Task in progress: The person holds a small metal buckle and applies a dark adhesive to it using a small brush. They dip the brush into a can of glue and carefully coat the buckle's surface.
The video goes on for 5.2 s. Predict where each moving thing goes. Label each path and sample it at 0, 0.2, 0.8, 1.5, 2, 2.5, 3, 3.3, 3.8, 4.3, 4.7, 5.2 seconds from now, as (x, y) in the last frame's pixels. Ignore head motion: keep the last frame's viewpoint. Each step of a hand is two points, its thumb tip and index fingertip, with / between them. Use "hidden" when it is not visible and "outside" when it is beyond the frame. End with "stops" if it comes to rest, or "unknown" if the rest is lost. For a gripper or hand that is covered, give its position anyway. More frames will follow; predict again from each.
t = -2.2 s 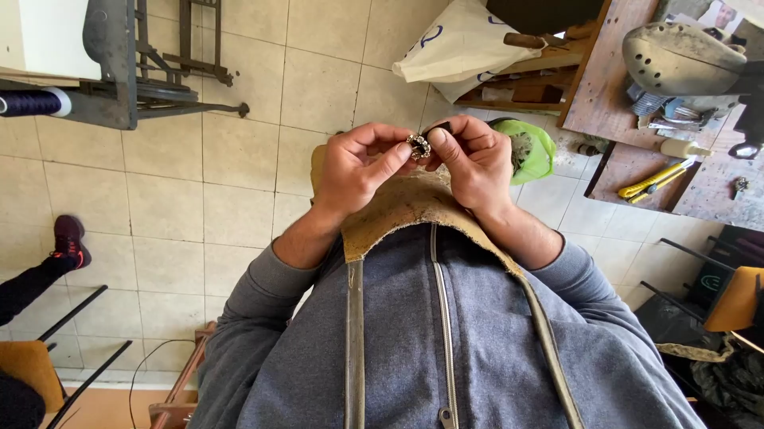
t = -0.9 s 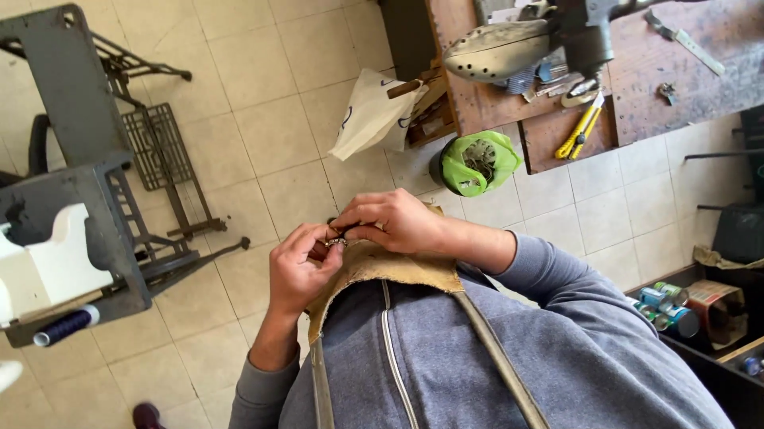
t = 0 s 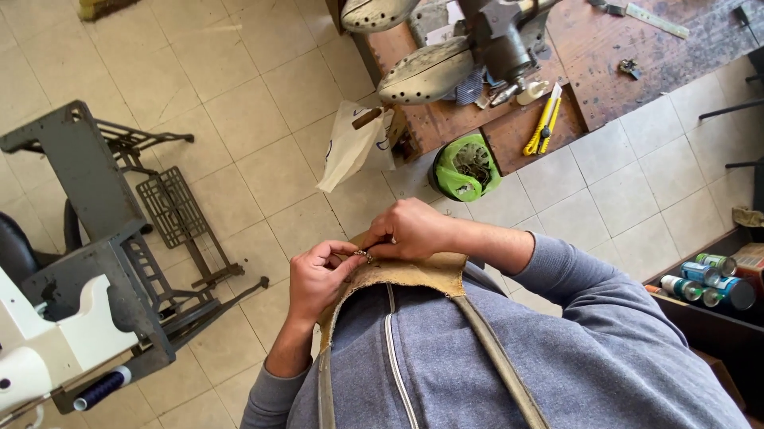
round rhinestone buckle with black strap: (364, 255) (384, 248) (447, 224) (471, 228) (474, 220) (489, 218) (491, 221) (497, 215) (500, 220) (493, 212) (486, 216) (454, 222)
left hand: (364, 257)/(358, 248) (382, 251)/(375, 241) (433, 228)/(431, 218) (464, 225)/(466, 221) (471, 221)/(472, 216) (491, 221)/(485, 218) (489, 224)/(483, 217) (488, 217)/(485, 211) (490, 216)/(488, 209) (484, 208)/(484, 200) (478, 212)/(476, 206) (455, 214)/(450, 210)
right hand: (368, 254)/(366, 248) (387, 247)/(386, 241) (460, 222)/(459, 219) (480, 227)/(480, 226) (483, 222)/(483, 218) (516, 221)/(507, 202) (502, 214)/(501, 214) (504, 210)/(496, 203) (505, 219)/(501, 221) (496, 210)/(488, 215) (489, 217)/(484, 222) (459, 224)/(455, 220)

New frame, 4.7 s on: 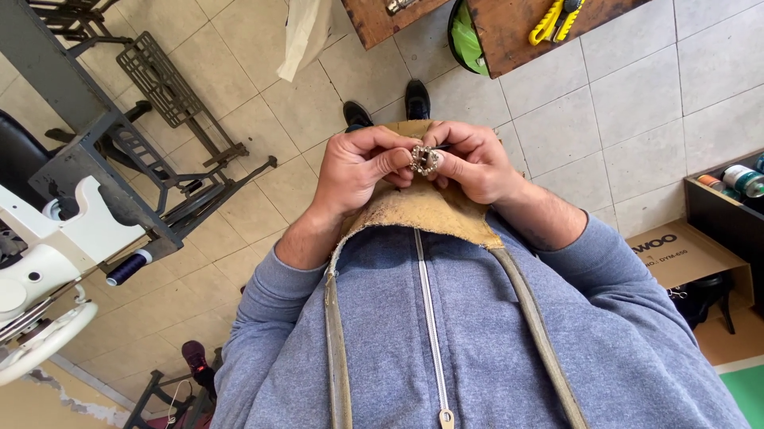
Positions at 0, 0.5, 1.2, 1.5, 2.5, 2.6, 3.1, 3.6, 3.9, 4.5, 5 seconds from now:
round rhinestone buckle with black strap: (425, 158) (389, 160) (399, 191) (499, 205) outside outside outside outside outside outside outside
left hand: (413, 155)/(415, 142) (383, 155)/(383, 145) (396, 190)/(400, 178) (493, 203)/(496, 195) outside outside outside outside outside outside outside
right hand: (428, 161)/(425, 163) (400, 160)/(399, 152) (410, 193)/(411, 184) (512, 204)/(513, 196) outside outside outside outside outside outside outside

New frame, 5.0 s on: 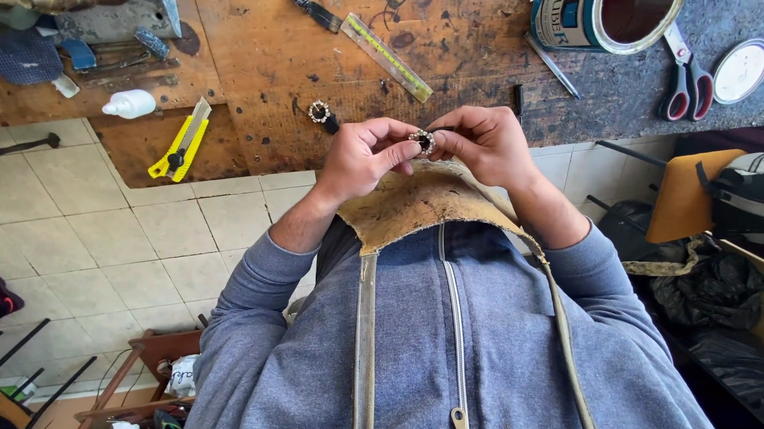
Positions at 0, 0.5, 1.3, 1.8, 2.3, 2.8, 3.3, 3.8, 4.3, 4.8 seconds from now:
round rhinestone buckle with black strap: (423, 142) (409, 139) (284, 83) (278, 74) stops
round rhinestone buckle with black strap: (320, 113) (320, 113) (320, 113) (320, 113) (320, 113) (323, 116) (350, 139) (388, 165) (401, 168) (399, 163)
left hand: (417, 145)/(419, 134) (394, 139)/(400, 130) (272, 77)/(273, 80) (288, 103)/(284, 77) (167, 118)/(139, 110) (307, 99)/(324, 91) (348, 139)/(347, 130) (389, 163)/(388, 153) (392, 166)/(393, 159) (391, 158)/(390, 151)
right hand: (432, 137)/(429, 133) (418, 138)/(417, 136) (398, 155)/(397, 147) (399, 160)/(398, 152) (403, 166)/(400, 159) (395, 169)/(393, 160) (389, 157)/(388, 125) (400, 166)/(398, 160) (411, 164)/(408, 161) (402, 163)/(405, 159)

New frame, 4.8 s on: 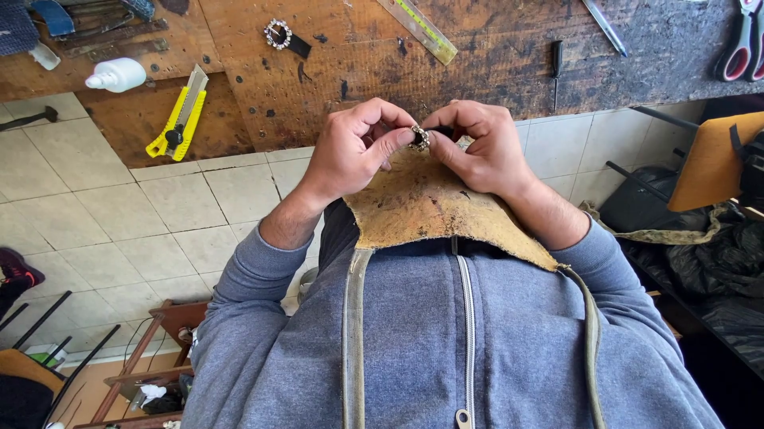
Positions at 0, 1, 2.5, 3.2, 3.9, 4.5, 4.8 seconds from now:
round rhinestone buckle with black strap: (420, 137) (412, 153) (432, 161) (435, 143) (426, 129) (478, 87) (529, 93)
thin black-handled glue applicator: (556, 72) (556, 72) (556, 72) (556, 72) (565, 70) outside outside
left hand: (412, 131)/(411, 123) (413, 152)/(412, 142) (425, 161)/(428, 151) (430, 144)/(432, 133) (425, 133)/(423, 120) (481, 87)/(472, 75) (532, 96)/(524, 81)
right hand: (423, 137)/(427, 131) (423, 150)/(425, 145) (450, 168)/(455, 160) (460, 149)/(463, 142) (559, 72)/(577, 38) outside outside

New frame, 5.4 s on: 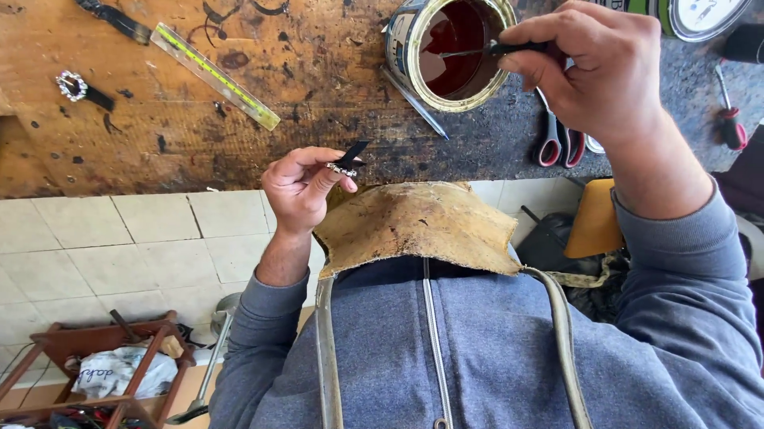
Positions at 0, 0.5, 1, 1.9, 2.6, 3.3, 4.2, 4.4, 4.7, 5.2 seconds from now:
round rhinestone buckle with black strap: (344, 167) (343, 162) (351, 161) (372, 196) (362, 180) (356, 171) (356, 172) (355, 172) (364, 174) (380, 178)
thin black-handled glue applicator: (495, 50) (478, 42) (479, 50) (555, 227) (512, 224) (496, 214) (520, 189) (504, 210) (499, 209) (525, 178)
left hand: (341, 169)/(339, 156) (341, 164)/(336, 151) (348, 163)/(341, 150) (367, 206)/(366, 182) (355, 190)/(355, 171) (347, 182)/(347, 163) (348, 183)/(343, 168) (350, 184)/(342, 168) (360, 185)/(354, 172) (376, 190)/(366, 176)
right hand: (495, 50)/(508, 40) (477, 38)/(488, 31) (486, 34)/(494, 43) (551, 227)/(574, 223) (489, 222)/(496, 214) (475, 210)/(473, 206) (491, 194)/(499, 182) (481, 210)/(484, 202) (475, 211)/(472, 202) (503, 181)/(510, 173)

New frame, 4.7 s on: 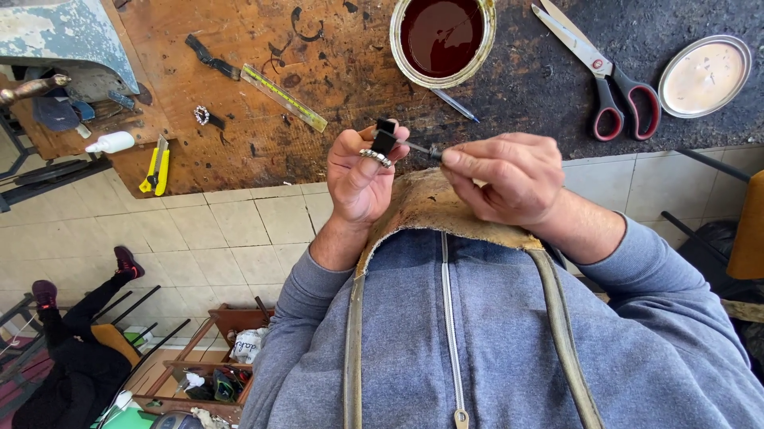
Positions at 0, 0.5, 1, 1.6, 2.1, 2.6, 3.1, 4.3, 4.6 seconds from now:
round rhinestone buckle with black strap: (377, 153) (388, 154) (378, 141) (383, 150) (367, 188) (343, 164) (339, 157) (346, 204) (345, 204)
thin black-handled glue applicator: (434, 153) (463, 121) (428, 159) (472, 94) (544, 72) (474, 28) (473, 26) (431, 173) (425, 178)
left hand: (373, 161)/(369, 151) (384, 165)/(378, 153) (371, 150)/(368, 137) (378, 159)/(378, 144) (359, 179)/(364, 178) (330, 157)/(339, 156) (327, 152)/(331, 151) (337, 194)/(351, 195) (337, 191)/(349, 193)
right hand: (450, 169)/(442, 159) (473, 137)/(476, 127) (441, 174)/(439, 164) (481, 112)/(488, 99) (569, 75)/(575, 64) (473, 25)/(487, 22) (475, 20)/(484, 21) (452, 173)/(449, 157) (449, 180)/(444, 164)

